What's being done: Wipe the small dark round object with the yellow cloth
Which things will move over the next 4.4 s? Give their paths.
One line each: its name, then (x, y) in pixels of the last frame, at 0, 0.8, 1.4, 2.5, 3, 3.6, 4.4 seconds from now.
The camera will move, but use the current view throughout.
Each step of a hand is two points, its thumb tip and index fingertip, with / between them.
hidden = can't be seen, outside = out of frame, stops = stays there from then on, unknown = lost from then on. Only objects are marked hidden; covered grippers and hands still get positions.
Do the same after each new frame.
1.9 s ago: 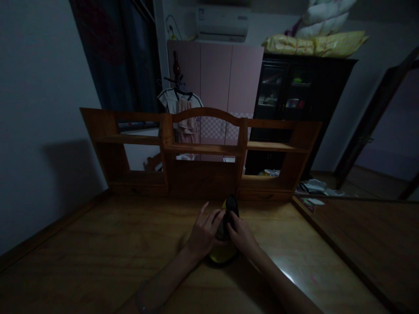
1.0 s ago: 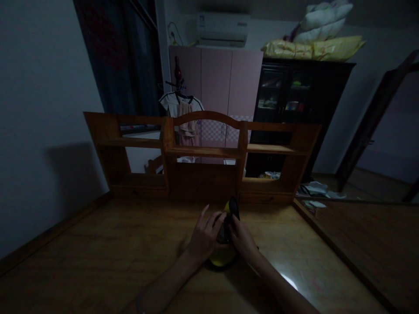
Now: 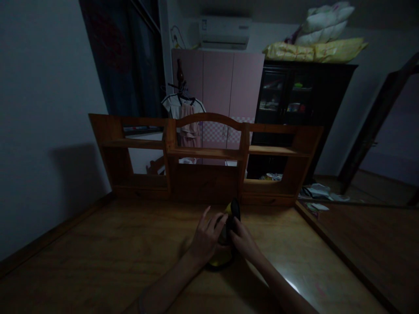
right hand: (231, 231)/(226, 217) (229, 229)/(225, 222) (230, 228)/(226, 225) (229, 231)/(226, 218) (231, 228)/(228, 223) (231, 231)/(227, 221) (231, 228)/(227, 226)

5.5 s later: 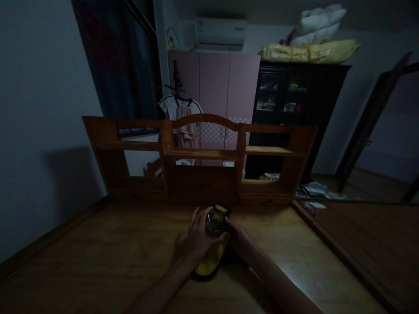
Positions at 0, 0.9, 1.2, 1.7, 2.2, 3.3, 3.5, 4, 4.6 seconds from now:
small dark round glass object: (215, 225) (219, 230) (219, 228) (226, 230) (223, 234) (223, 235) (223, 235) (221, 229) (219, 230)
yellow and dark gray cloth: (216, 247) (228, 237) (226, 234) (232, 232) (235, 241) (232, 240) (234, 242) (230, 240) (226, 241)
left hand: (223, 232)/(214, 209) (227, 239)/(225, 213) (225, 236)/(222, 212) (219, 236)/(231, 218) (229, 247)/(224, 218) (230, 247)/(226, 219) (232, 249)/(225, 219) (227, 240)/(221, 215) (227, 239)/(219, 213)
right hand: (226, 218)/(216, 219) (227, 226)/(222, 220) (227, 230)/(222, 216) (234, 225)/(231, 226) (229, 225)/(227, 224) (230, 228)/(225, 224) (231, 226)/(228, 225) (229, 223)/(225, 218) (228, 219)/(224, 217)

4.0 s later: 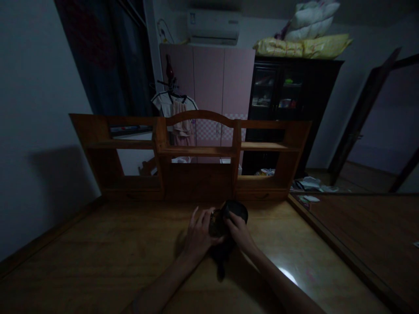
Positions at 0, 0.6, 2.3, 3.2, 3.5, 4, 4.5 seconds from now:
left hand: (224, 235)/(217, 211) (224, 234)/(215, 210) (221, 229)/(211, 208) (221, 229)/(219, 208) (221, 232)/(221, 209) (222, 233)/(219, 209) (225, 239)/(227, 213)

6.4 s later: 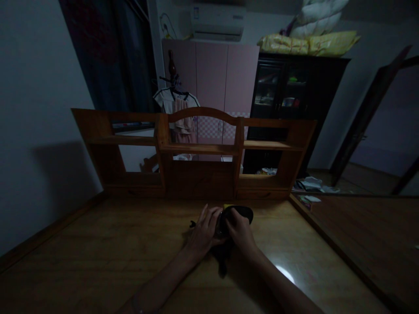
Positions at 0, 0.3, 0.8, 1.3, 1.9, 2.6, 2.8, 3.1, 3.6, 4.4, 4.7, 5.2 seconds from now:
left hand: (224, 236)/(225, 211) (224, 239)/(223, 212) (225, 241)/(222, 211) (226, 238)/(222, 211) (227, 236)/(223, 210) (229, 241)/(225, 214) (227, 237)/(224, 212) (226, 234)/(221, 210) (229, 235)/(224, 210) (225, 230)/(222, 209) (219, 228)/(229, 214) (222, 233)/(227, 213)
right hand: (228, 219)/(224, 214) (228, 222)/(227, 205) (226, 223)/(222, 206) (228, 217)/(226, 205) (226, 218)/(226, 221) (228, 222)/(225, 222) (227, 220)/(224, 222) (226, 223)/(223, 218) (230, 218)/(225, 220) (225, 221)/(224, 214) (229, 218)/(229, 221) (230, 220)/(227, 224)

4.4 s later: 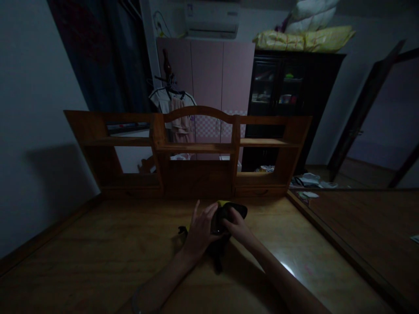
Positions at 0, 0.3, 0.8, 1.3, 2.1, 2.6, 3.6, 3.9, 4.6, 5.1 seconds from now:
left hand: (223, 228)/(219, 207) (216, 226)/(226, 212) (220, 231)/(224, 211) (226, 236)/(221, 210) (222, 233)/(218, 209) (223, 233)/(218, 209) (223, 232)/(217, 209) (222, 235)/(222, 213) stops
right hand: (223, 219)/(222, 212) (226, 216)/(227, 219) (228, 217)/(225, 222) (226, 218)/(225, 209) (227, 217)/(219, 205) (224, 216)/(221, 206) (226, 215)/(220, 207) (226, 220)/(220, 208) (226, 217)/(223, 220) (226, 217)/(223, 220)

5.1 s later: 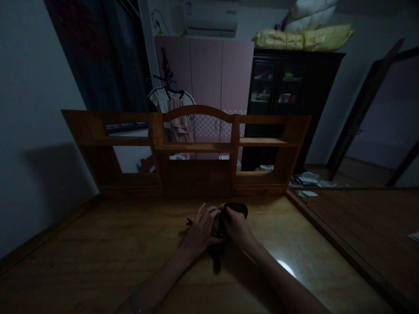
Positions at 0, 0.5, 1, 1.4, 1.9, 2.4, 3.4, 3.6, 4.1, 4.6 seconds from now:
right hand: (225, 216)/(222, 219) (226, 220)/(221, 217) (225, 217)/(223, 219) (224, 219)/(220, 216) (224, 221)/(220, 216) (226, 216)/(223, 220) (224, 220)/(220, 208) (225, 219)/(221, 208) (225, 218)/(222, 216) (225, 218)/(223, 219)

